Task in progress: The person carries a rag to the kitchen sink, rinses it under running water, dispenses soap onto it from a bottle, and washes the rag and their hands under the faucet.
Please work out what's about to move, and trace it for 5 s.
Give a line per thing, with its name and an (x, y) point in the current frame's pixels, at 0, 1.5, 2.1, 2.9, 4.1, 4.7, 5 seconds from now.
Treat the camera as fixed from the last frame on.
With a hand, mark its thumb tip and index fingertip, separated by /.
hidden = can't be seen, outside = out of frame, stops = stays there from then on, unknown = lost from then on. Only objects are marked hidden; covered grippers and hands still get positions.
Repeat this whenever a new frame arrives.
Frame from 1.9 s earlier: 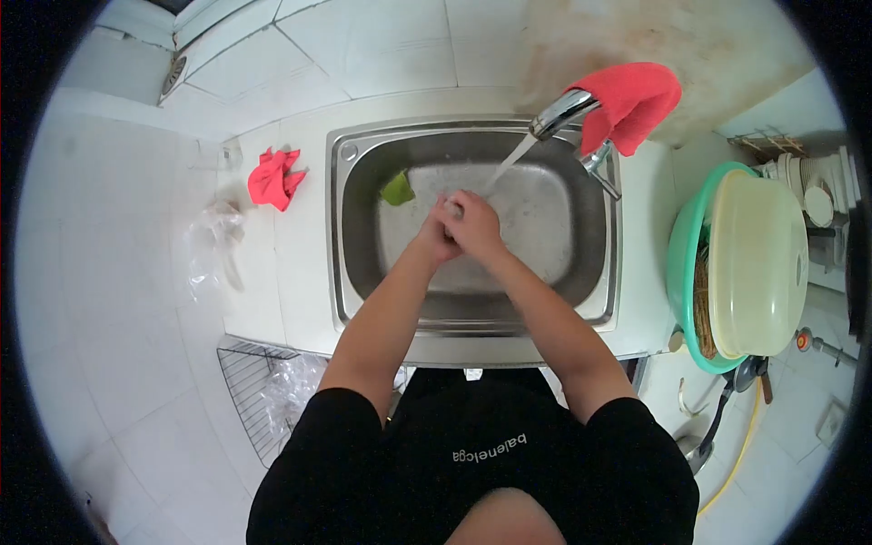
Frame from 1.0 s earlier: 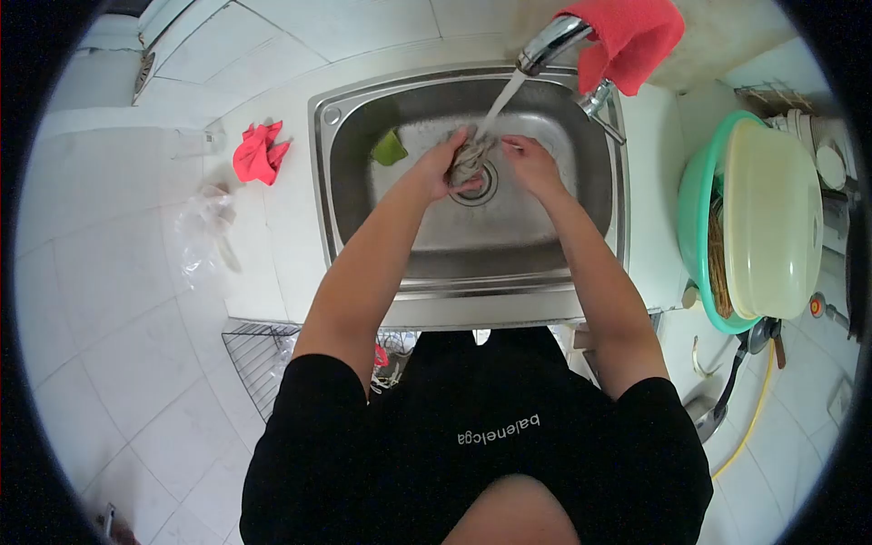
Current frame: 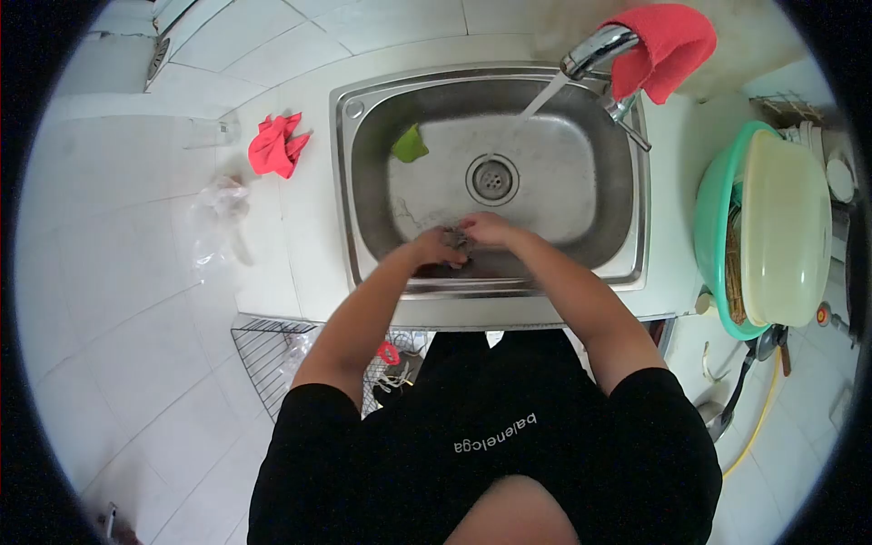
gray patterned rag: (456, 241) (534, 137) (541, 158) (500, 180) (501, 223) (569, 262) (637, 320)
left hand: (461, 256)/(456, 244) (538, 118)/(542, 134) (527, 158)/(568, 170) (525, 186)/(518, 198) (473, 221)/(481, 208) (497, 189)/(519, 172) (745, 302)/(733, 266)
right hand: (463, 235)/(461, 230) (617, 144)/(606, 141) (588, 151)/(553, 135) (472, 118)/(481, 141) (551, 212)/(535, 196) (641, 254)/(625, 223) (655, 301)/(638, 255)

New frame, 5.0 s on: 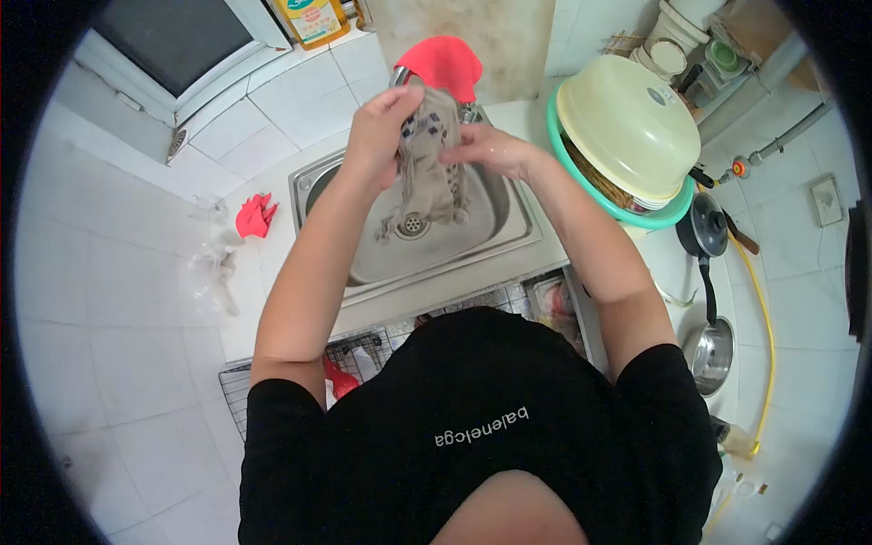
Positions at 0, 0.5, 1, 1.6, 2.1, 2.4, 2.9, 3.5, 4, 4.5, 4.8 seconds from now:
gray patterned rag: (429, 161) (405, 159) (397, 153) (417, 128) (414, 149) (389, 174) (371, 159) (354, 205) (273, 59) outside outside
left hand: (418, 92)/(427, 95) (311, 108)/(311, 110) (297, 152)/(303, 151) (396, 179)/(403, 170) (334, 150)/(346, 154) (343, 125)/(373, 120) (317, 164)/(332, 156) (314, 188)/(349, 179) (244, 58)/(264, 48) outside outside
right hand: (445, 156)/(432, 148) (492, 117)/(491, 129) (470, 85)/(452, 89) (430, 74)/(411, 73) (465, 73)/(453, 84) (465, 122)/(471, 126) (405, 117)/(375, 126) (359, 160)/(358, 147) outside outside outside

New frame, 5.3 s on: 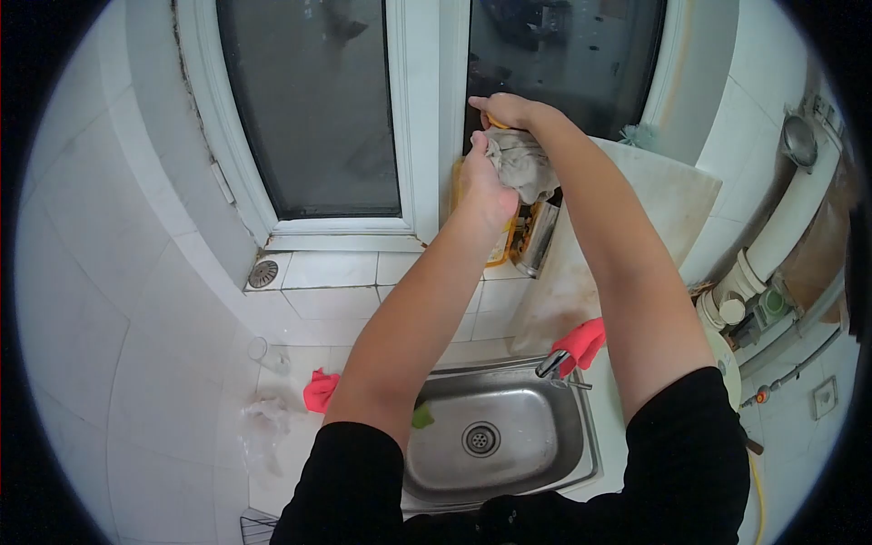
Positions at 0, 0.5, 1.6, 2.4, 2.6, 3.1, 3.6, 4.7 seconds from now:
gray patterned rag: (520, 162) (519, 164) (515, 166) (510, 268) (497, 383) (523, 443) (507, 438) (511, 464)
left hand: (481, 134)/(507, 128) (477, 140)/(501, 133) (476, 141)/(502, 134) (472, 217)/(508, 217) (478, 345)/(502, 345) (484, 442)/(491, 434) (501, 433)/(515, 432) (499, 444)/(510, 444)
right hand: (468, 105)/(484, 126) (471, 107)/(472, 111) (481, 115)/(470, 106) (567, 257)/(569, 228) (530, 381)/(519, 366) (556, 428)/(546, 417) (505, 439)/(507, 435) (502, 429)/(507, 427)

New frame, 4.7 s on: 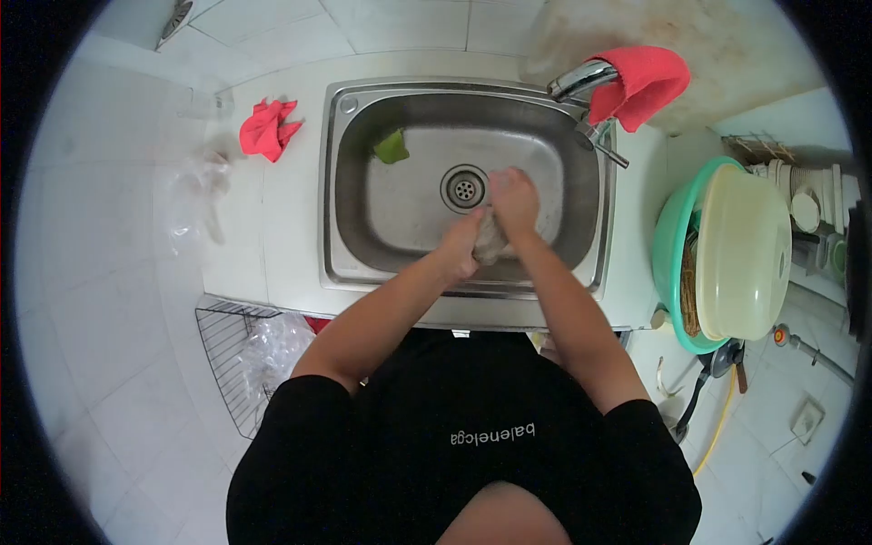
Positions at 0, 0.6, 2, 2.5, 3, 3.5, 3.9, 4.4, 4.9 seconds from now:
gray patterned rag: (489, 237) (486, 207) (478, 200) (482, 212) (478, 228) (475, 240) (482, 203) (479, 213) (471, 213)
left hand: (478, 202)/(495, 207) (468, 181)/(488, 194) (481, 206)/(491, 209) (459, 176)/(473, 171) (465, 179)/(483, 192) (475, 194)/(491, 202) (461, 206)/(464, 194) (445, 188)/(460, 182) (445, 207)/(441, 174)
right hand: (486, 182)/(496, 181) (487, 209)/(488, 189) (473, 199)/(498, 186) (528, 211)/(510, 185) (475, 221)/(477, 201) (469, 191)/(481, 195) (540, 197)/(543, 185) (530, 246)/(531, 209) (521, 190)/(506, 170)

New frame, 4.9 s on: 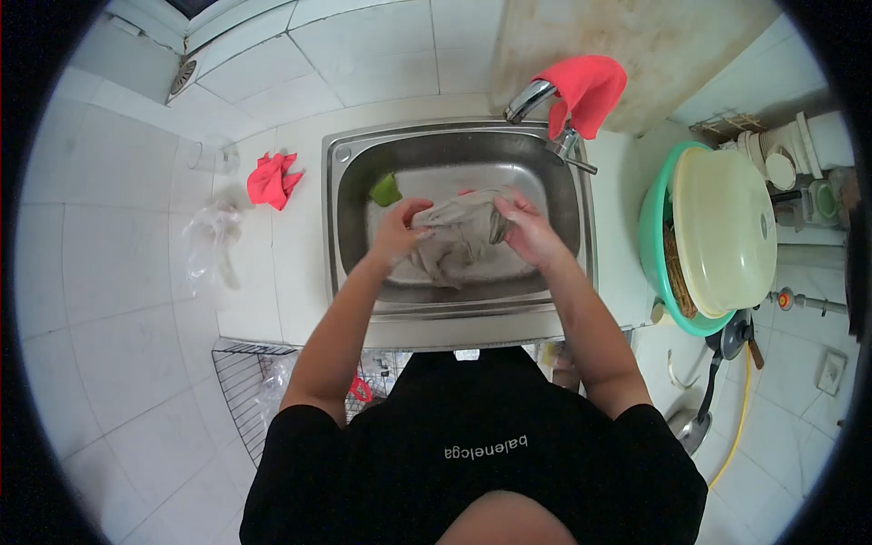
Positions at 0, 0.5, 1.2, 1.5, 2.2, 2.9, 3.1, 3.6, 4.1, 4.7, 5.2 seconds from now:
gray patterned rag: (458, 234) (461, 223) (476, 242) (469, 232) (466, 230) (461, 231) (475, 216) (530, 251) (513, 259) (510, 243) (472, 229)
left hand: (436, 233)/(430, 206) (454, 212)/(478, 220) (466, 219)/(481, 223) (461, 224)/(482, 233) (453, 209)/(465, 213) (454, 206)/(468, 207) (434, 208)/(445, 209) (465, 254)/(456, 223) (483, 279)/(481, 255) (447, 201)/(472, 198) (419, 184)/(455, 178)
right hand: (496, 205)/(482, 191) (438, 249)/(448, 245) (490, 208)/(482, 207) (458, 235)/(466, 224) (471, 200)/(470, 212) (467, 209)/(474, 214) (509, 196)/(511, 202) (488, 234)/(485, 232) (558, 227)/(543, 219) (578, 241)/(562, 228) (507, 256)/(507, 234)

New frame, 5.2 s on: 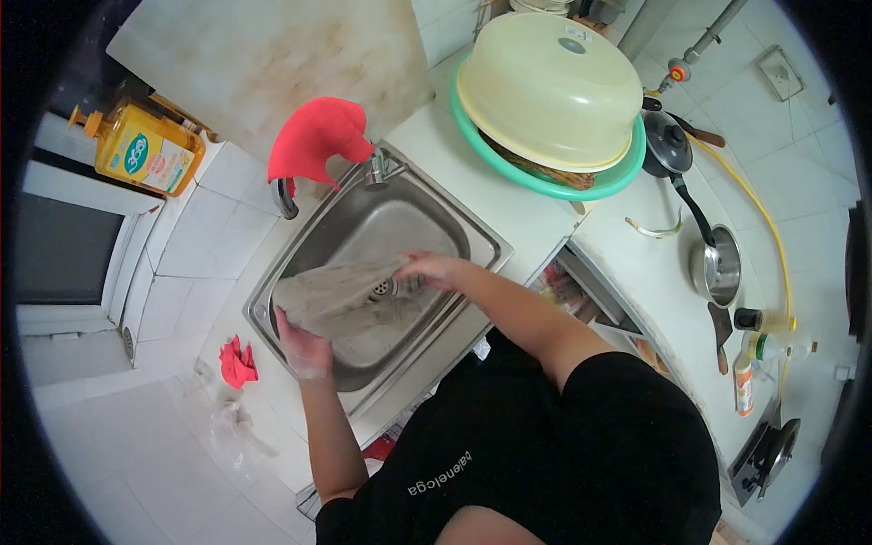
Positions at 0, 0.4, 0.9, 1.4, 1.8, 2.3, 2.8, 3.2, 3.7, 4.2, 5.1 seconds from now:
gray patterned rag: (349, 298) (364, 302) (368, 292) (368, 287) (368, 295) (366, 294) (366, 307) (364, 303) (360, 293) (356, 285) (344, 237)
left hand: (279, 308)/(299, 283) (343, 300)/(365, 279) (350, 281)/(367, 271) (341, 277)/(346, 281) (354, 294)/(371, 280) (365, 294)/(377, 288) (354, 290)/(373, 280) (344, 285)/(357, 281) (338, 287)/(352, 282) (332, 276)/(346, 272) (321, 226)/(333, 229)
right hand: (398, 290)/(392, 271) (340, 338)/(344, 314) (358, 280)/(368, 263) (382, 290)/(374, 266) (343, 346)/(344, 320) (357, 303)/(362, 283) (351, 287)/(354, 277) (350, 289)/(360, 284) (385, 189)/(391, 207) (399, 160)/(401, 184) (401, 174)/(410, 190)

